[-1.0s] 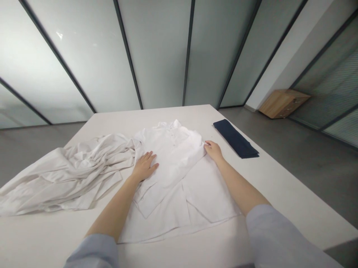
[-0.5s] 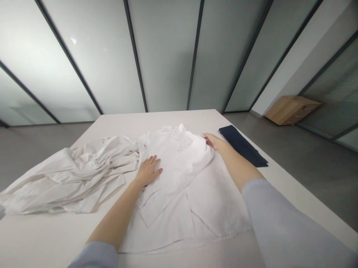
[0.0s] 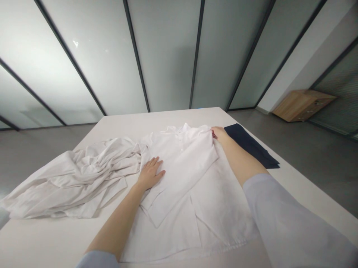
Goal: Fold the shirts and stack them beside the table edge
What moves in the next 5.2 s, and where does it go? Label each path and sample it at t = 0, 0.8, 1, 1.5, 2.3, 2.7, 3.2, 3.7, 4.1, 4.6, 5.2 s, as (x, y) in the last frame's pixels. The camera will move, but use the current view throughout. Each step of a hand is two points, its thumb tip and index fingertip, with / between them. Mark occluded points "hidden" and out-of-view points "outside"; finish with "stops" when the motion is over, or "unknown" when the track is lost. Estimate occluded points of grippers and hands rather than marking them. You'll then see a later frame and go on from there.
left hand: (163, 171)/(162, 162) (160, 168)/(162, 160) (162, 169)/(162, 162) (169, 158)/(167, 153) (182, 165)/(181, 164) (173, 165)/(172, 165) (166, 161)/(164, 154) stops

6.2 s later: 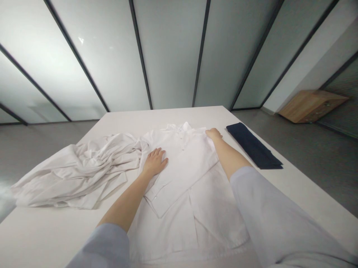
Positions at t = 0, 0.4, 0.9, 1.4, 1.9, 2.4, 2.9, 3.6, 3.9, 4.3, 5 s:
left hand: (166, 159)/(165, 152) (166, 159)/(164, 152) (166, 157)/(165, 150) (166, 181)/(162, 179) (159, 169)/(158, 164) (160, 167)/(160, 161) (148, 158)/(150, 155) (162, 152)/(162, 158) (153, 145)/(152, 138) (139, 132)/(126, 124) (149, 143)/(149, 137)
right hand: (207, 132)/(209, 132) (209, 131)/(209, 132) (202, 156)/(206, 148) (205, 155)/(206, 150) (209, 153)/(209, 147) (205, 159)/(205, 153) stops

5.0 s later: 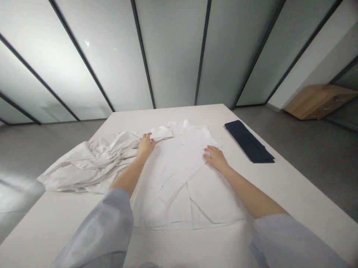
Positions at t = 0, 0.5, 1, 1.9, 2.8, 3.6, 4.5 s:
white button-up shirt: (183, 169) (184, 170) (184, 170) (183, 170) (184, 170) (187, 177) (189, 187)
left hand: (152, 140)/(152, 134) (146, 130)/(148, 128) (169, 150)/(173, 144) (151, 144)/(152, 141) (147, 147)/(150, 139) (169, 157)/(163, 149) (170, 158)/(164, 149)
right hand: (205, 154)/(204, 150) (205, 155)/(204, 151) (207, 139)/(204, 139) (214, 137)/(212, 140) (225, 176)/(219, 167) (205, 168)/(204, 159) (209, 157)/(211, 150)

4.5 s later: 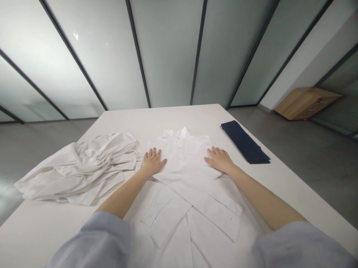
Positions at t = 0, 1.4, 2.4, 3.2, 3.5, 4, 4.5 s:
white button-up shirt: (186, 190) (183, 194) (182, 191) (182, 191) (182, 189) (180, 168) (179, 153)
left hand: (165, 160)/(160, 151) (162, 145)/(165, 143) (173, 145)/(166, 138) (174, 155)/(167, 149) (175, 156)/(165, 147) (171, 142)/(167, 138) (171, 155)/(163, 146)
right hand: (206, 158)/(208, 151) (196, 140)/(193, 136) (185, 142)/(189, 137) (190, 142)/(190, 143) (191, 142)/(190, 140) (180, 156)/(184, 146) (183, 142)/(186, 136)

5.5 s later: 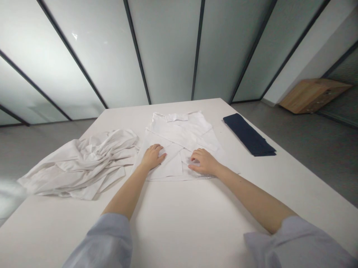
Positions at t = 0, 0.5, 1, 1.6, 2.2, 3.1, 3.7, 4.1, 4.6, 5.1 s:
white button-up shirt: (180, 144) (180, 143) (180, 143) (180, 143) (181, 144) (181, 144) (187, 161) (187, 151) stops
left hand: (165, 154)/(164, 148) (182, 163)/(180, 161) (188, 163)/(189, 154) (185, 179)/(184, 160) (181, 171)/(183, 171) (146, 169)/(155, 161) (139, 153)/(140, 155) (150, 130)/(152, 130) (175, 145)/(170, 138) (167, 144)/(161, 140)
right hand: (189, 165)/(191, 163) (191, 157)/(192, 162) (191, 158)/(190, 161) (192, 161)/(195, 164) (188, 179)/(190, 170) (217, 163)/(204, 157) unknown

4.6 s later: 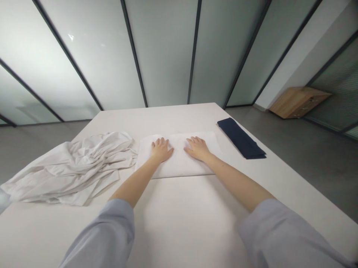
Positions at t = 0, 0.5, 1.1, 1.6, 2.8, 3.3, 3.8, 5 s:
white button-up shirt: (180, 154) (180, 154) (180, 154) (178, 150) (175, 147) (177, 154) (177, 154) (175, 157)
left hand: (170, 148)/(166, 141) (162, 147)/(156, 143) (176, 155)/(167, 147) (163, 151)/(154, 145) (175, 158)/(169, 152) (171, 154)/(170, 153) (162, 150)/(158, 146) (159, 152)/(160, 145)
right hand: (187, 146)/(188, 139) (203, 144)/(206, 140) (182, 150)/(182, 143) (195, 152)/(199, 145) (187, 149)/(185, 144) (194, 145)/(194, 141) (193, 142)/(192, 137) (196, 148)/(191, 142)

